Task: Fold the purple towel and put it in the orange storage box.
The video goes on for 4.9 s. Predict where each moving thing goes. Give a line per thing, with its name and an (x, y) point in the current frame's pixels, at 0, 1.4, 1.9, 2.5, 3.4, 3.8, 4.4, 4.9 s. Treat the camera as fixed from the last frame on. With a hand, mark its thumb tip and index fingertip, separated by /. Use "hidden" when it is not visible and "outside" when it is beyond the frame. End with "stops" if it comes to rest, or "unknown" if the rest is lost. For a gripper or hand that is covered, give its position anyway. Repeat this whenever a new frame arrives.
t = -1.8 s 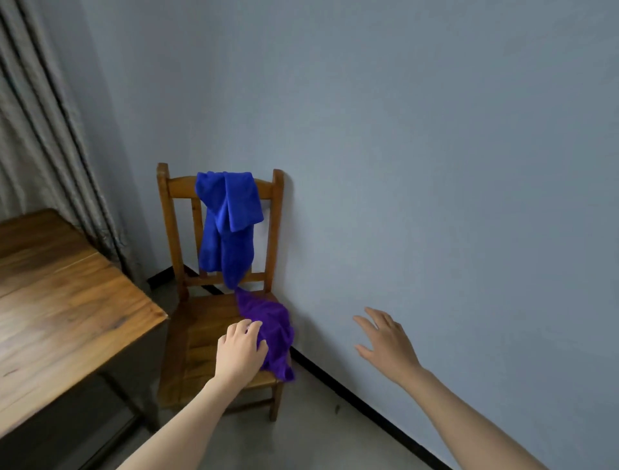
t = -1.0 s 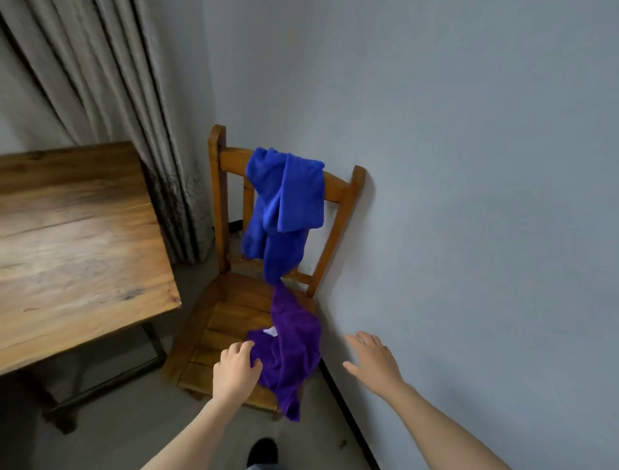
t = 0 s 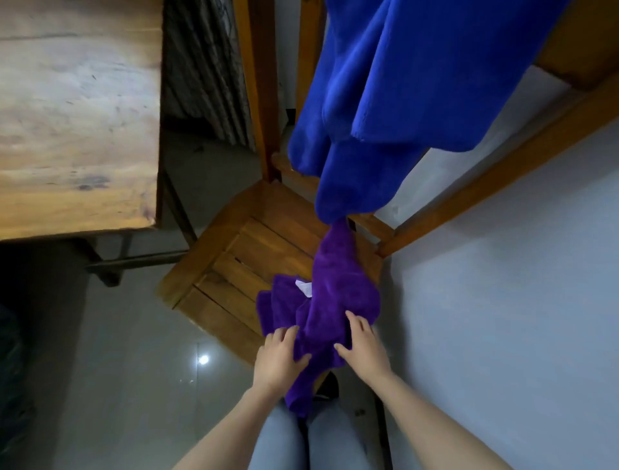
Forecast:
purple towel: (321, 312) (254, 336) (141, 394) hidden outside hidden hidden hidden
left hand: (310, 349)/(297, 319) (75, 237)/(117, 231) unknown
right hand: (334, 340)/(346, 307) (259, 241)/(276, 249) unknown

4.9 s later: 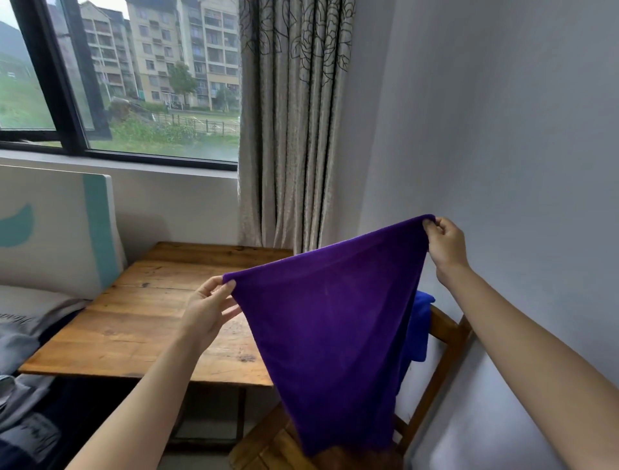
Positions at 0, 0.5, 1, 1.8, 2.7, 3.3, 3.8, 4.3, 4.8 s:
purple towel: (334, 334) (333, 295) (351, 317) outside outside outside outside outside (318, 405)
left hand: (235, 284)/(238, 282) (254, 213)/(255, 213) (252, 247)/(255, 248) outside (262, 444)/(257, 446) (263, 453)/(260, 456) (269, 449)/(268, 443) (265, 448)/(266, 448) (258, 394)/(254, 396)
right hand: (426, 220)/(420, 227) (441, 200)/(433, 202) (480, 239)/(472, 241) outside (382, 451)/(380, 459) (374, 450)/(379, 459) (373, 452)/(370, 439) (384, 457)/(383, 456) (388, 386)/(384, 387)

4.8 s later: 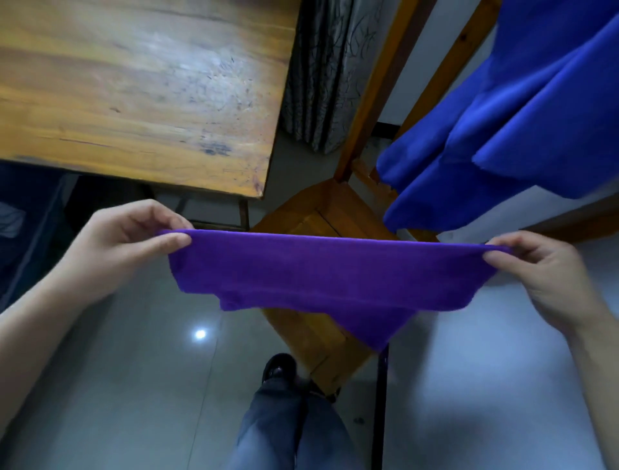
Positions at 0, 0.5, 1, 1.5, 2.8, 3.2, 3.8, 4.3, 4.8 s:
purple towel: (329, 276) (312, 233) (310, 216) (320, 308) (323, 288) (323, 291) (324, 291) (360, 303) (330, 298)
left hand: (190, 241)/(187, 238) (146, 202)/(148, 195) (166, 173)/(153, 174) (224, 339)/(223, 339) (259, 258)/(249, 253) (290, 317)/(284, 296) (263, 316)/(251, 290) (292, 351)/(299, 315) (296, 313)/(302, 296)
right hand: (520, 265)/(484, 246) (482, 211)/(480, 205) (520, 181)/(499, 170) (413, 324)/(414, 324) (393, 268)/(401, 260) (365, 321)/(366, 302) (388, 316)/(405, 309) (428, 322)/(432, 321) (331, 311)/(336, 306)

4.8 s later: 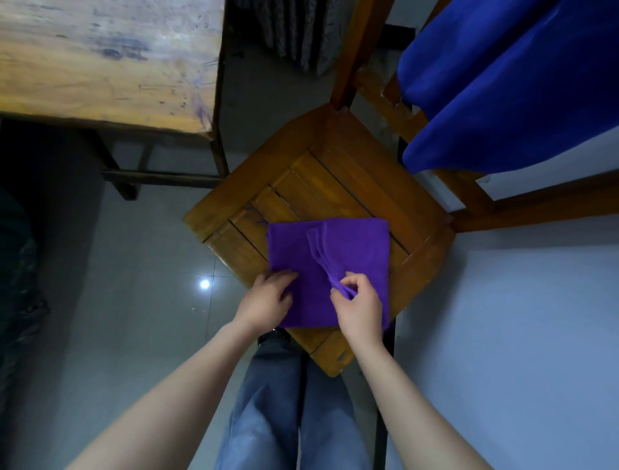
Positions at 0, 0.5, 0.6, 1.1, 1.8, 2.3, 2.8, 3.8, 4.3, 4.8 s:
purple towel: (331, 269) (320, 269) (319, 270) (315, 276) (313, 283) (316, 316) (330, 333) hidden hidden hidden
left hand: (288, 289)/(296, 265) (283, 243)/(271, 229) (273, 249)/(266, 227) (302, 282)/(290, 246) (301, 349)/(301, 301) (289, 350)/(303, 333) (280, 353)/(295, 325) unknown
right hand: (333, 287)/(339, 280) (287, 305)/(291, 293) (281, 309)/(288, 291) (326, 275)/(345, 240) (330, 352)/(333, 307) (340, 364)/(335, 351) (372, 334)/(366, 336) unknown

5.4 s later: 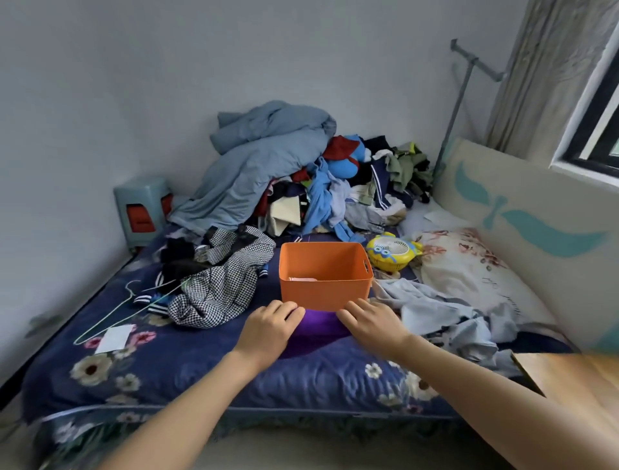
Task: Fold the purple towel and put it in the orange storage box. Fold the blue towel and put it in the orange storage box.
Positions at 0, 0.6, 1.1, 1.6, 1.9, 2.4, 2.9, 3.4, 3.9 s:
purple towel: (316, 331) (305, 260) (299, 228) (311, 238) (302, 268) (302, 271) (302, 271) (302, 271) hidden
left hand: (284, 319)/(298, 309) (283, 261)/(289, 261) (282, 233)/(289, 234) (296, 251)/(298, 255) (290, 287)/(295, 284) (295, 295)/(298, 289) (301, 260)/(305, 250) (344, 253)/(351, 242) (501, 336)/(503, 334)
right hand: (352, 320)/(347, 316) (325, 269)/(321, 261) (318, 249)/(312, 235) (324, 258)/(321, 253) (317, 291)/(312, 290) (314, 289)/(314, 289) (337, 256)/(340, 255) (393, 259)/(401, 249) (547, 444)/(588, 440)

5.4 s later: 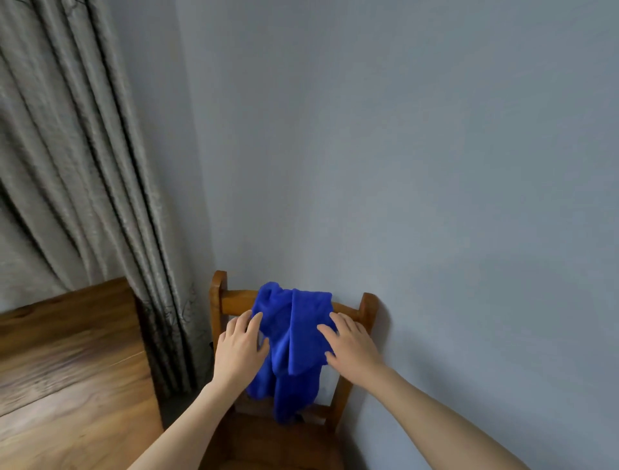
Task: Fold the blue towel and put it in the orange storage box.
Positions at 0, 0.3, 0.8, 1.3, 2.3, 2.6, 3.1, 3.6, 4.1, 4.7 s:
blue towel: (290, 344) (290, 344) (291, 341) (261, 324) outside (261, 426) (248, 349) (273, 441) outside outside
left hand: (267, 334)/(258, 309) (291, 323)/(257, 291) (262, 322)/(264, 324) (196, 241)/(192, 221) outside outside (49, 333)/(47, 351) outside outside outside
right hand: (325, 344)/(318, 315) (322, 323)/(309, 292) (319, 305)/(313, 302) (304, 272)/(292, 261) (297, 362)/(300, 373) (324, 266)/(320, 274) (347, 194)/(344, 194) (362, 336)/(358, 341) (373, 439)/(371, 445) (327, 434)/(330, 442)

